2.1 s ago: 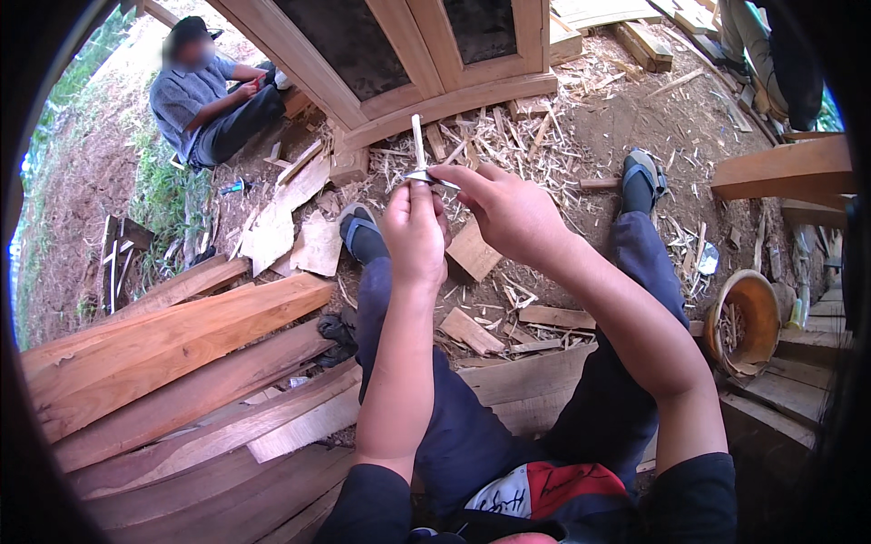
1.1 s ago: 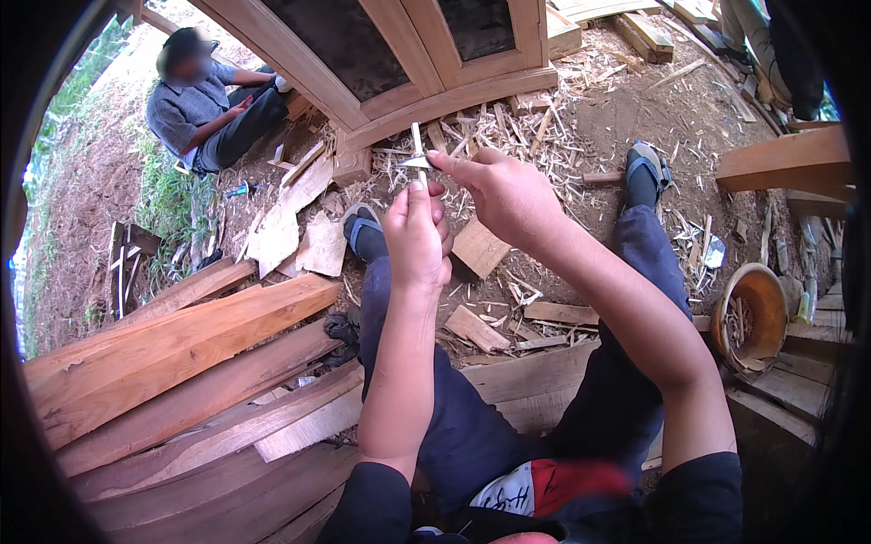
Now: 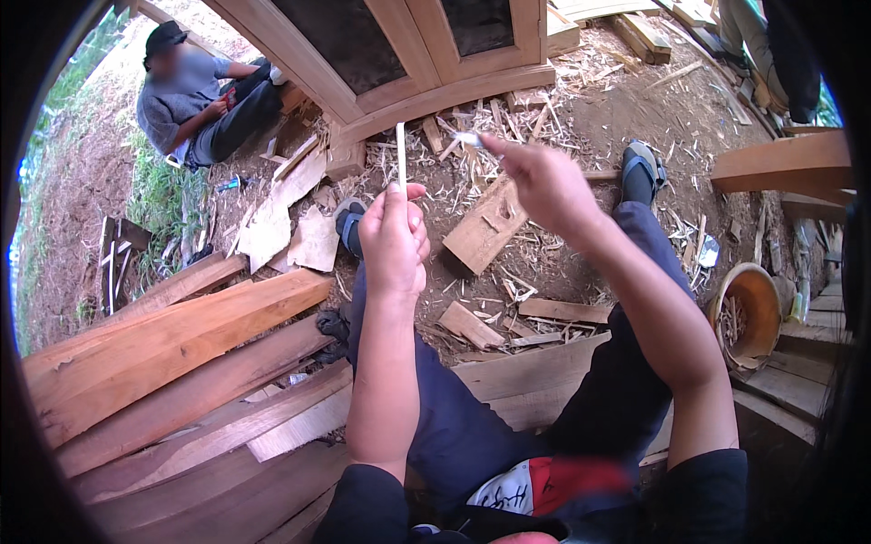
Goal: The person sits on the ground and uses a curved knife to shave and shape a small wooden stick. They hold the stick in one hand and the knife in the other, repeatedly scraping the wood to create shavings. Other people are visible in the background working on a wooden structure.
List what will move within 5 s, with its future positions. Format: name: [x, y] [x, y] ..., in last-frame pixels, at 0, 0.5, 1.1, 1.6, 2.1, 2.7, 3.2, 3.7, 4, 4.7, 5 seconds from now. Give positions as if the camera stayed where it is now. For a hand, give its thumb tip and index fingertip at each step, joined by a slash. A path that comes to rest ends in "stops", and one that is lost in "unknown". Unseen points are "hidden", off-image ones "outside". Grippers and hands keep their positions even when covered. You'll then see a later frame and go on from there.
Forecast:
thin wooden stick: [401, 165] [410, 158] [416, 176] [413, 167] [488, 164] [524, 182] [463, 134] [430, 130] [463, 149] [425, 128] [492, 144]
curved knife with wooden handle: [479, 141] [429, 178] [480, 111] [431, 162] [510, 68] [539, 117] [514, 103] [441, 168] [477, 112] [448, 164] [522, 81]
left hand: [394, 187]/[419, 191] [398, 184]/[420, 191] [404, 187]/[435, 193] [395, 181]/[425, 197] [470, 187]/[495, 214] [517, 190]/[522, 201] [453, 181]/[474, 191] [434, 179]/[454, 184] [462, 194]/[481, 192] [433, 184]/[448, 178] [479, 200]/[482, 186]
right hand: [512, 165]/[487, 142] [466, 199]/[440, 173] [503, 141]/[484, 112] [468, 188]/[439, 160] [522, 99]/[515, 73] [524, 121]/[519, 113] [516, 125]/[519, 96] [474, 183]/[456, 162] [503, 137]/[493, 116] [480, 182]/[463, 158] [544, 117]/[533, 93]

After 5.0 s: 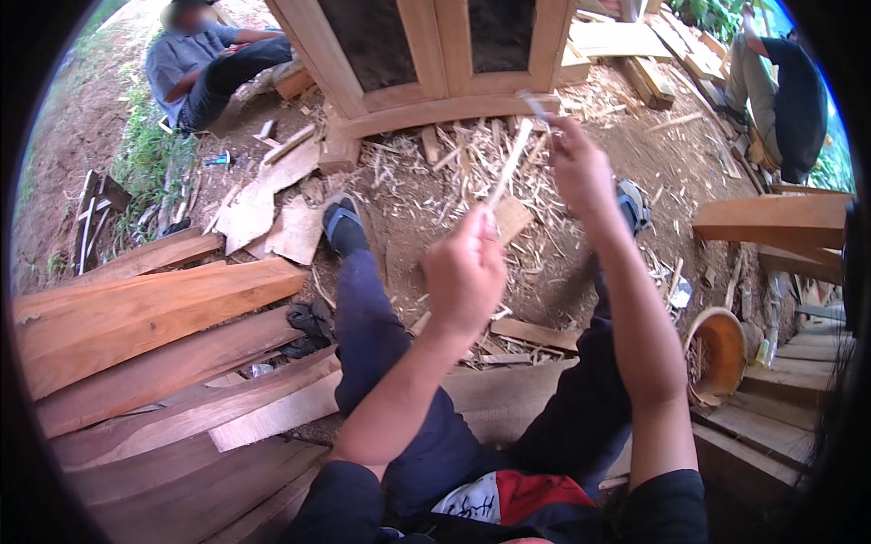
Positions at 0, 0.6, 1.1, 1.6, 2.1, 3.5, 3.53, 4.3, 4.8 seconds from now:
thin wooden stick: [508, 169] [517, 172] [527, 196] [460, 143] [469, 135] [513, 157] [499, 155] [477, 148] [473, 146]
curved knife with wooden handle: [543, 113] [550, 159] [560, 160] [504, 179] [476, 181] [555, 114] [547, 121] [471, 202] [475, 183]
left hand: [487, 219]/[490, 206] [508, 203]/[506, 205] [519, 216]/[519, 217] [460, 188]/[471, 193] [463, 185]/[479, 189] [495, 207]/[507, 224] [489, 203]/[502, 220] [462, 197]/[478, 213] [464, 192]/[479, 206]
right hand: [556, 151]/[550, 126] [556, 161]/[551, 143] [544, 168]/[542, 164] [512, 195]/[509, 168] [500, 204]/[489, 180] [558, 144]/[555, 124] [559, 146]/[555, 124] [494, 217]/[485, 197] [492, 200]/[492, 182]

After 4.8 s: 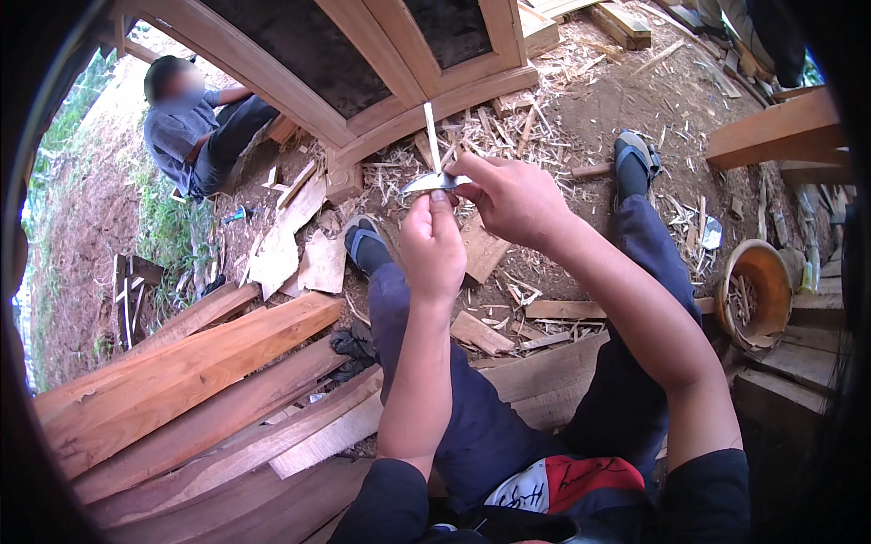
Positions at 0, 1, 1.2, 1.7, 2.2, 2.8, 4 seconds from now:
thin wooden stick: [434, 147] [440, 143] [441, 144] [459, 157] [430, 174] hidden [497, 205]
curved knife with wooden handle: [446, 181] [455, 180] [454, 172] [466, 138] [529, 92] [513, 170] [526, 153]
left hand: [438, 193]/[459, 201] [449, 193]/[463, 197] [447, 193]/[468, 196] [460, 202]/[480, 205] [416, 225]/[444, 225] [472, 245]/[481, 252] [492, 227]/[478, 231]
right hand: [468, 192]/[462, 175] [474, 195]/[470, 177] [473, 185]/[469, 168] [484, 149]/[482, 133] [531, 98]/[527, 103] [509, 159]/[508, 162] [506, 165]/[516, 167]

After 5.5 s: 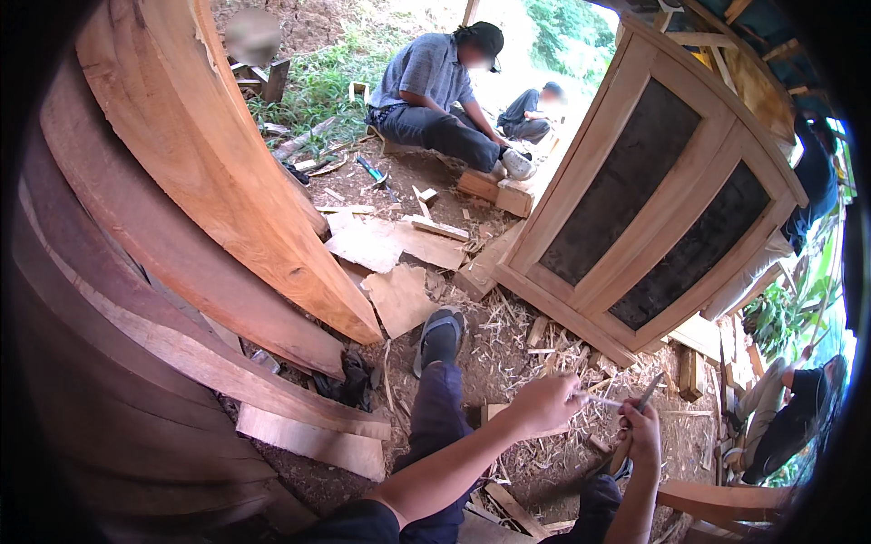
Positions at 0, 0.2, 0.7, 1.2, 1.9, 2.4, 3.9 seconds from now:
thin wooden stick: [603, 401] [620, 375] [623, 403] [602, 364] [600, 362] [592, 367] [585, 374]
curved knife with wooden handle: [642, 401] [645, 417] [598, 415] [592, 411] [589, 391] [585, 392] [582, 402]
left hand: [586, 397]/[572, 387] [578, 379]/[558, 366] [598, 405]/[597, 405] [581, 397]/[584, 392] [580, 386]/[584, 386] [577, 393]/[577, 394] [562, 398]/[567, 402]
right hand: [629, 405]/[627, 403] [635, 408]/[633, 407] [582, 414]/[572, 415] [590, 426]/[601, 401] [590, 417]/[596, 389] [587, 414]/[590, 393] [585, 414]/[586, 407]

